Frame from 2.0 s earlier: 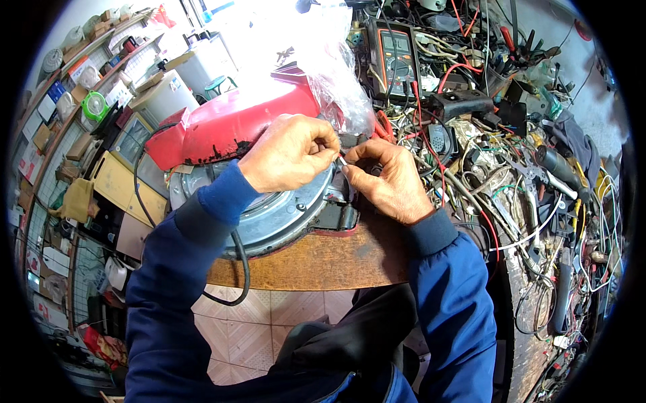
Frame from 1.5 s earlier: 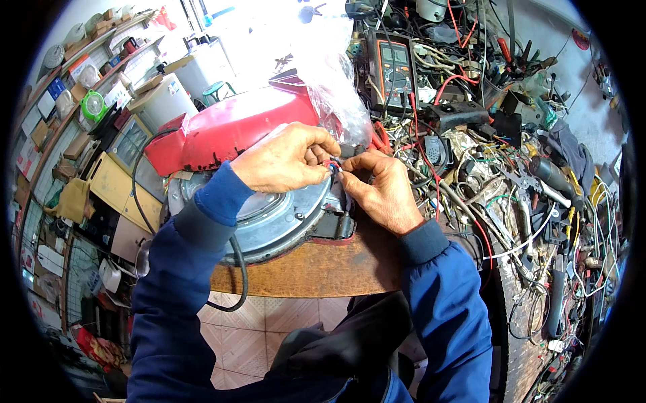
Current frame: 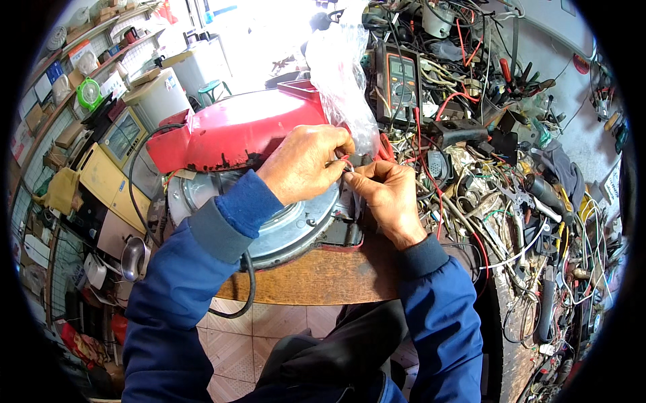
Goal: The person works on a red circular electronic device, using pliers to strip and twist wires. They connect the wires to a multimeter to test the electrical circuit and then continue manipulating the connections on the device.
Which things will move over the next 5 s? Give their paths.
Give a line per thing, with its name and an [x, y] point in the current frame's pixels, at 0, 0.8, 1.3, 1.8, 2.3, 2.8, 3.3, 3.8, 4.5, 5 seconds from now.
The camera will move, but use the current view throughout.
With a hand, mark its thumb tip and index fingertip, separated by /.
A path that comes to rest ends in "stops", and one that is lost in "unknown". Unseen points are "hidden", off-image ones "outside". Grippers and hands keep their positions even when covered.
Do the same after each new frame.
left hand: [340, 159]/[349, 149] [340, 161]/[347, 152] [343, 168]/[341, 166] [342, 168]/[344, 166] [341, 169]/[340, 165] [337, 167]/[340, 164] [340, 170]/[348, 163] [342, 172]/[349, 166] [353, 180]/[344, 172] [347, 176]/[342, 174]
right hand: [347, 176]/[349, 179] [343, 176]/[346, 179] [346, 177]/[347, 177] [347, 180]/[348, 179] [346, 175]/[351, 177] [347, 181]/[349, 181] [348, 179]/[349, 180] [348, 175]/[348, 175] [351, 193]/[359, 196] [348, 194]/[357, 196]

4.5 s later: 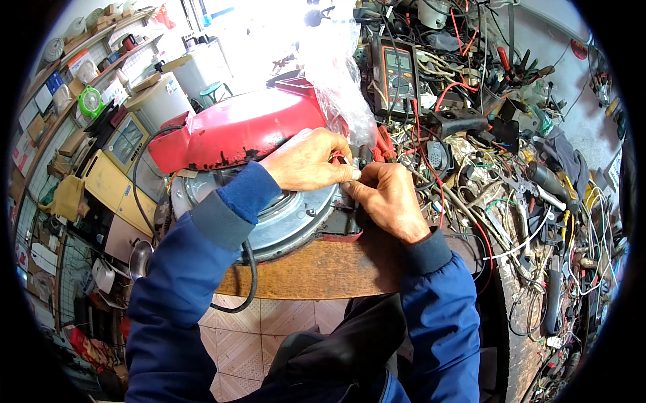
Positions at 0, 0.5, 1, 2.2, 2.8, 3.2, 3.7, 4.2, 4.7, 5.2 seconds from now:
left hand: [352, 173]/[343, 166] [346, 169]/[341, 168] [343, 172]/[344, 167] [341, 166]/[338, 165] [338, 163]/[340, 154] [335, 164]/[339, 156] [335, 168]/[338, 158] [333, 170]/[335, 162] [336, 169]/[337, 158] [345, 174]/[352, 161]
right hand: [350, 187]/[358, 189] [348, 187]/[357, 189] [347, 187]/[357, 190] [348, 179]/[355, 183] [348, 179]/[355, 183] [347, 180]/[356, 183] [349, 173]/[352, 170] [345, 173]/[348, 166] [352, 171]/[352, 164] [349, 186]/[356, 186]

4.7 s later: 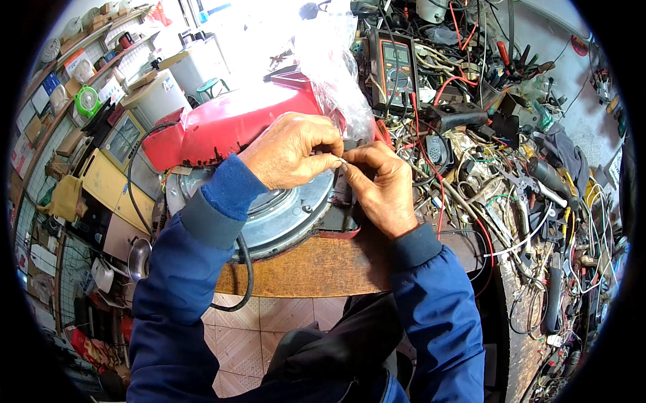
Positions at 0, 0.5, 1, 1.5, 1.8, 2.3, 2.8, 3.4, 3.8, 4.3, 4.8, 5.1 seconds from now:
red wire with white sleeve: [341, 160] [344, 164] [348, 165] [271, 130] [311, 123] [320, 124] [328, 119] [329, 122] [329, 123] [340, 138] [342, 155] [341, 154]
left hand: [333, 164]/[334, 152] [342, 168]/[349, 155] [343, 164]/[343, 159] [302, 92]/[305, 96] [331, 123]/[332, 126] [328, 124]/[336, 126] [329, 119]/[336, 121] [331, 124]/[337, 125] [335, 127]/[338, 128] [339, 142]/[341, 138] [339, 147]/[336, 156] [338, 140]/[331, 155]
right hand: [349, 166]/[349, 159] [347, 181]/[353, 182] [347, 177]/[355, 179] [350, 179]/[358, 181] [348, 181]/[360, 183] [346, 182]/[359, 184] [382, 150]/[373, 163] [347, 181]/[352, 191] [350, 177]/[353, 191] [363, 156]/[360, 180] [368, 155]/[360, 176] [363, 159]/[356, 170]

